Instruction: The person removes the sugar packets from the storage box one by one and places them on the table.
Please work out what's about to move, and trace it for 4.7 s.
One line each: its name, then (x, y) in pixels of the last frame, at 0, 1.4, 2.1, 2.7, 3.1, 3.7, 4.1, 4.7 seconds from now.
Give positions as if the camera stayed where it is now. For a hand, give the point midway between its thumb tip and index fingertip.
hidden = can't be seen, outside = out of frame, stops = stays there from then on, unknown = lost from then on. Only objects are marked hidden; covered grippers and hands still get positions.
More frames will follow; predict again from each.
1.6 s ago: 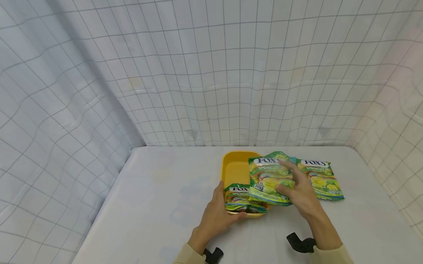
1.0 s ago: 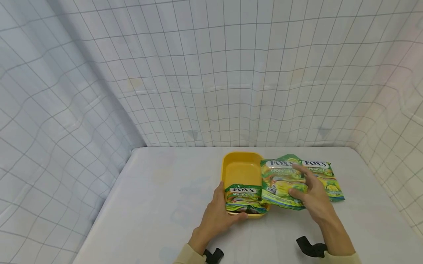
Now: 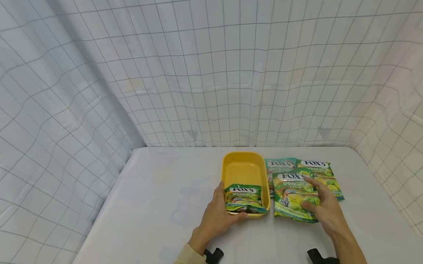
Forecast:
green and yellow Fox's candy packet: (296, 197) (289, 214) stops
right hand: (296, 189) (288, 206) (286, 209) (292, 207) (294, 204) (288, 198) (283, 191) (277, 185)

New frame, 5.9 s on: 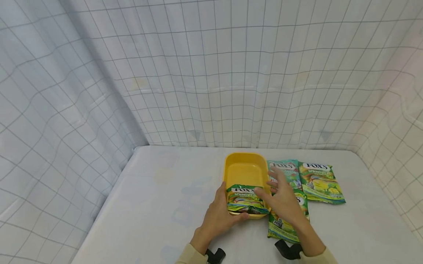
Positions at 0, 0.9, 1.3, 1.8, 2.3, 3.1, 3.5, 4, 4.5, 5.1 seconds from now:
green and yellow Fox's candy packet: (247, 200) (247, 200) (246, 200) (245, 200) (245, 199) (245, 195) (245, 192) stops
right hand: (256, 176) (248, 178) (244, 181) (242, 184) (242, 183) (250, 181) (244, 181) (238, 181) stops

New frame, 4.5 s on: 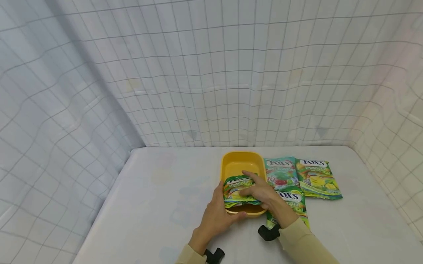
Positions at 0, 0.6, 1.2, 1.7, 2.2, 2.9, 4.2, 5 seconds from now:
green and yellow Fox's candy packet: (243, 191) (242, 190) (246, 184) (252, 182) (260, 182) (285, 187) (318, 198) (330, 206)
right hand: (233, 181) (234, 182) (240, 175) (246, 173) (255, 173) (278, 178) (311, 187) (325, 196)

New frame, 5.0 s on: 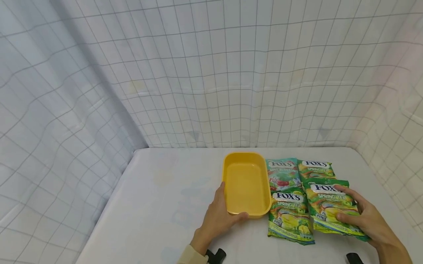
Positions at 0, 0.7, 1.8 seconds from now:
green and yellow Fox's candy packet: (332, 208) (333, 215) (332, 216)
right hand: (327, 197) (326, 204) (323, 209)

